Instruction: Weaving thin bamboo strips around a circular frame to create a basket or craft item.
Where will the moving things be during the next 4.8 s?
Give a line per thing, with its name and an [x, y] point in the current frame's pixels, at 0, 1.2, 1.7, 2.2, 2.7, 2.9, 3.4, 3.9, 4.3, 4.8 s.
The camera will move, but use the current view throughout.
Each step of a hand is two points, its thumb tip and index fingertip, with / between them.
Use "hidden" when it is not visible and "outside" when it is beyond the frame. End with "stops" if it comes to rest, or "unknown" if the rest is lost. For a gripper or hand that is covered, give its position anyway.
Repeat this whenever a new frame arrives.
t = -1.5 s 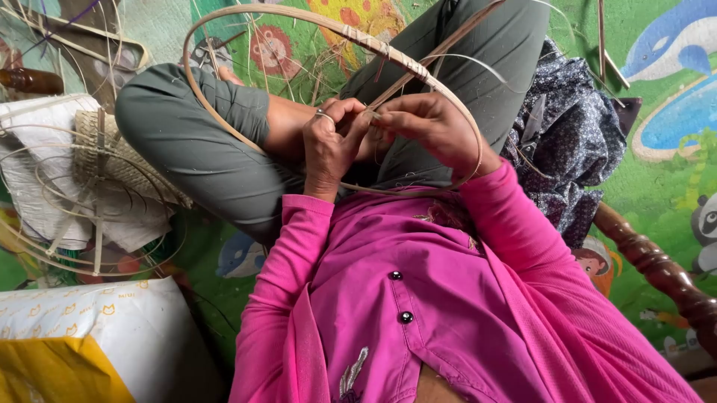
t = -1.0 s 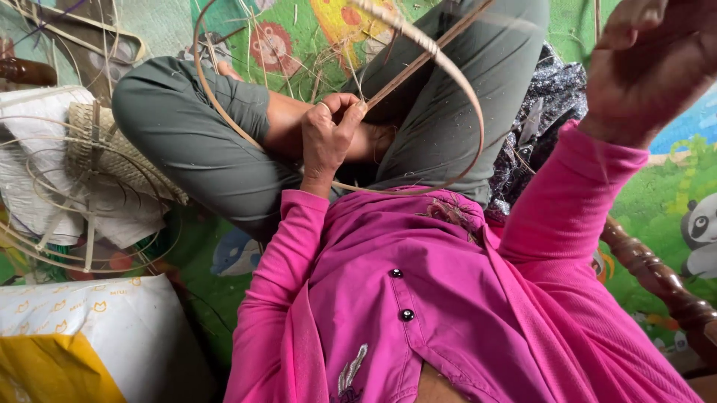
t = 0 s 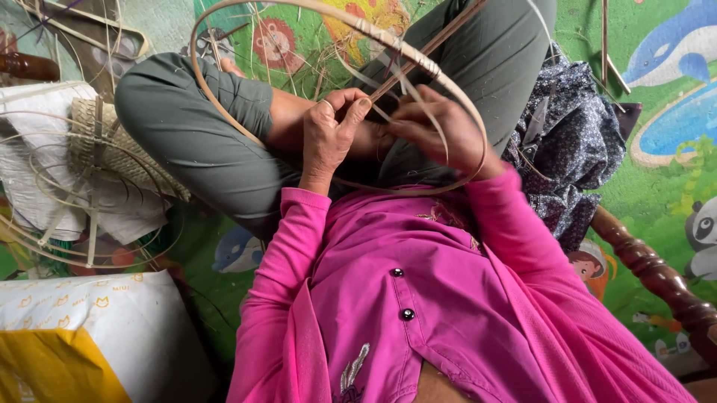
large bamboo hoop with central stick: [370, 100] [387, 82] [377, 88] [366, 103] [359, 108] [360, 107] [368, 103] [375, 85] [414, 60] [340, 66]
bamboo frame with concentric rings: [67, 193] [67, 193] [67, 193] [67, 193] [67, 193] [67, 193] [83, 193] outside [129, 140] [237, 116]
left hand: [369, 103]/[366, 102] [279, 117]/[287, 125] [61, 249]/[47, 238] [115, 279]/[111, 275] [125, 259]/[125, 263] [108, 257]/[86, 262] [109, 234]/[103, 230] [53, 266]/[36, 250] [141, 200]/[126, 187] [194, 173]/[194, 145]
right hand: [394, 129]/[391, 131] [388, 83]/[383, 92] [373, 92]/[371, 99] [356, 100]/[367, 118] [351, 106]/[361, 124] [352, 106]/[362, 124] [357, 102]/[368, 120] [373, 92]/[370, 98] [406, 63]/[411, 77] [334, 74]/[338, 88]

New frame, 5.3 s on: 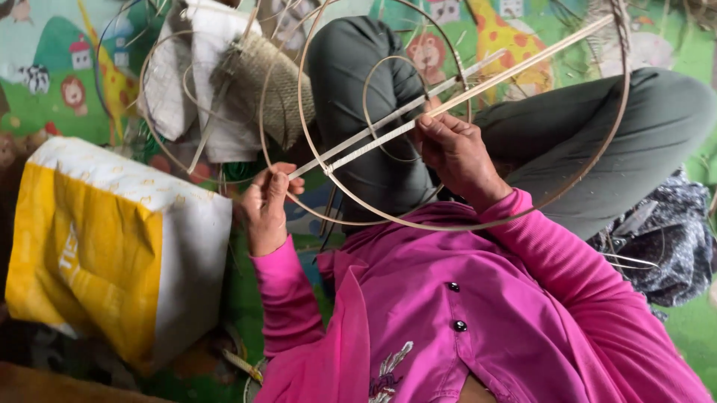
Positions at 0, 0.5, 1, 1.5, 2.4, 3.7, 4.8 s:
large bamboo hoop with central stick: [431, 114] [393, 127] [393, 129] [390, 127] [385, 127] [379, 139] [401, 152]
left hand: [281, 175]/[291, 168] [282, 179]/[293, 167] [283, 186]/[292, 176] [281, 188]/[288, 179] [281, 188]/[288, 180] [376, 145]/[375, 136] [392, 165]/[391, 150]
right hand: [419, 113]/[418, 132] [389, 125]/[391, 143] [384, 131]/[389, 146] [384, 134]/[388, 144] [380, 132]/[383, 142] [377, 141]/[380, 158] [417, 104]/[431, 113]

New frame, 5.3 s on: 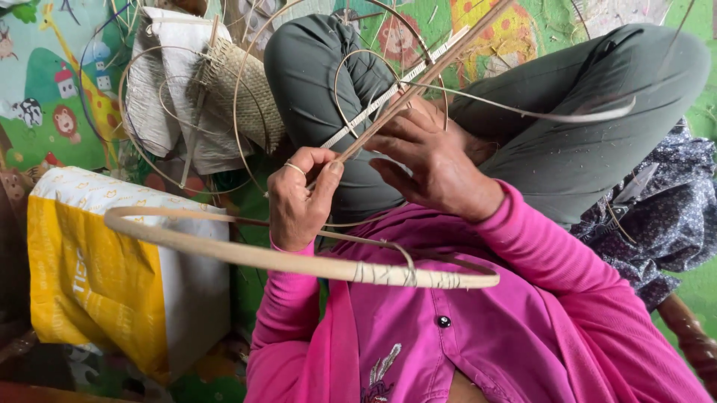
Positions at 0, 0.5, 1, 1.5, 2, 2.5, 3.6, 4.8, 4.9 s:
large bamboo hoop with central stick: [342, 159] [337, 160] [304, 154] [224, 152] [83, 244] [82, 267] [95, 255] [104, 164] [185, 113]
bamboo frame with concentric rings: [353, 123] [353, 123] [353, 123] [353, 123] [353, 123] [356, 128] [277, 165] stops
thin flexible binding strip: [515, 110] [505, 70] [372, 155] [398, 124] [322, 144] [268, 130] [231, 176] [182, 129] [234, 84]
left hand: [336, 162]/[337, 161] [335, 164]/[338, 157] [302, 151]/[306, 149] [222, 153]/[225, 145] [67, 241]/[85, 232] [70, 271]/[94, 268] [85, 261]/[110, 258] [96, 157]/[123, 175] [183, 115]/[196, 128]
right hand: [370, 157]/[362, 146] [348, 164]/[343, 166] [396, 158]/[396, 161] [514, 107]/[518, 107] [546, 69]/[544, 75] [452, 139]/[452, 143] [401, 33]/[396, 35] outside outside

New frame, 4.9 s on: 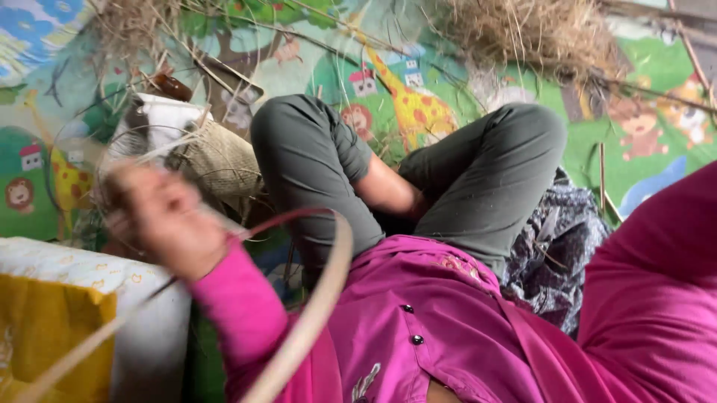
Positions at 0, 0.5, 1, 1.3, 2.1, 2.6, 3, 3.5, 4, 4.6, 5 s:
large bamboo hoop with central stick: [129, 174] [372, 152] [399, 153] [388, 148] [389, 151] [380, 152] [370, 148] [364, 149] [385, 157] [375, 153] [381, 155]
straight bamboo cross strip: hidden [449, 171] [462, 174] [520, 165] [388, 152] [378, 153] [375, 151] [364, 149] [380, 158] stops
thin flexible binding strip: [174, 146] [272, 135] [281, 140] [285, 135] [294, 137] [299, 131] [307, 128] [426, 186] [434, 173] [496, 155] [488, 160]
left hand: [127, 175]/[139, 186] [374, 149]/[375, 153] [393, 150]/[396, 159] [389, 155]/[386, 156] [389, 156]/[390, 163] [377, 150]/[382, 161] [368, 155]/[372, 159] [363, 154]/[366, 153] [381, 161]/[381, 162] [372, 153]/[380, 161] [379, 156]/[385, 165]
right hand: [664, 66]/[647, 64] [386, 165]/[379, 163] [423, 167]/[421, 164] [519, 169]/[517, 165] [410, 158]/[397, 154] [404, 173]/[398, 164] [384, 163]/[378, 140] [485, 217]/[475, 213] [451, 167]/[445, 146] [393, 188]/[387, 176] [390, 168]/[388, 162]

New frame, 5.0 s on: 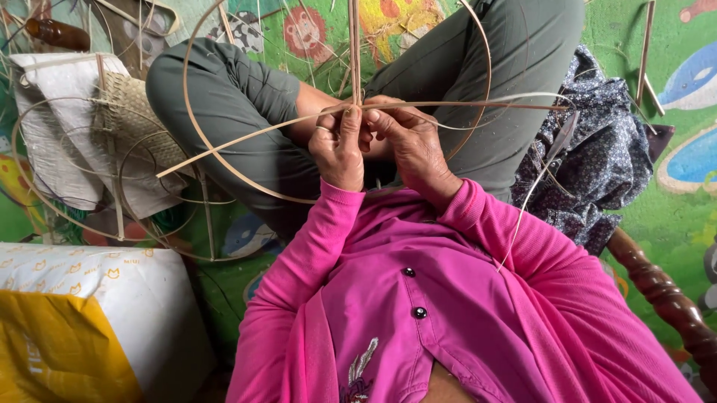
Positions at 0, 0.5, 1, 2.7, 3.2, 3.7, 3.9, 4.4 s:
large bamboo hoop with central stick: [357, 105] [361, 105] [361, 106] [363, 100] [358, 104] [358, 110] [365, 119] [371, 125]
straight bamboo cross strip: [357, 106] [361, 106] [359, 107] [355, 103] [360, 109] [364, 115] [371, 125] [373, 133]
thin flexible binding strip: [493, 101] [488, 98] [484, 116] [328, 69] [315, 62] [311, 64] [319, 70] [480, 28]
left hand: [354, 107]/[363, 117] [356, 109]/[365, 116] [354, 107]/[363, 113] [359, 101]/[360, 114] [351, 102]/[350, 104] [350, 111]/[342, 104] [357, 115]/[343, 92] [367, 124]/[351, 87]

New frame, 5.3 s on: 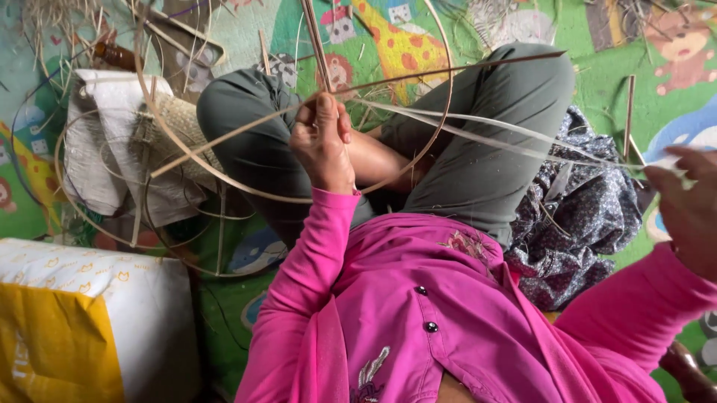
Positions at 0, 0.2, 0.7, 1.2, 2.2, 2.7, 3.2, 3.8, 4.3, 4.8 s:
large bamboo hoop with central stick: [329, 94] [355, 110] [369, 115] [370, 115] [368, 118] [378, 129] [383, 133] [401, 144] [386, 129] [389, 119]
straight bamboo cross strip: [336, 93] [361, 109] [366, 116] [364, 116] [359, 120] [367, 130] [371, 133] [390, 140] [367, 126] [378, 127]
thin flexible binding strip: [504, 132] [451, 140] [523, 172] [538, 168] [526, 177] [398, 117] [363, 104] [388, 56] [399, 57] [389, 68]
left hand: [327, 102]/[330, 96] [352, 115]/[355, 114] [361, 117]/[372, 126] [362, 116]/[369, 120] [359, 123]/[361, 126] [373, 133]/[376, 136] [377, 136]/[371, 134] [394, 148]/[394, 146] [384, 135]/[378, 141] [372, 135]/[370, 143]
right hand: [647, 169]/[651, 158] [546, 159]/[553, 134] [396, 117]/[386, 116] [387, 128]/[377, 118] [376, 117]/[376, 112] [381, 119]/[375, 122] [345, 108]/[334, 107] [355, 32]/[347, 44] [416, 71]/[408, 69] [365, 142]/[364, 129]

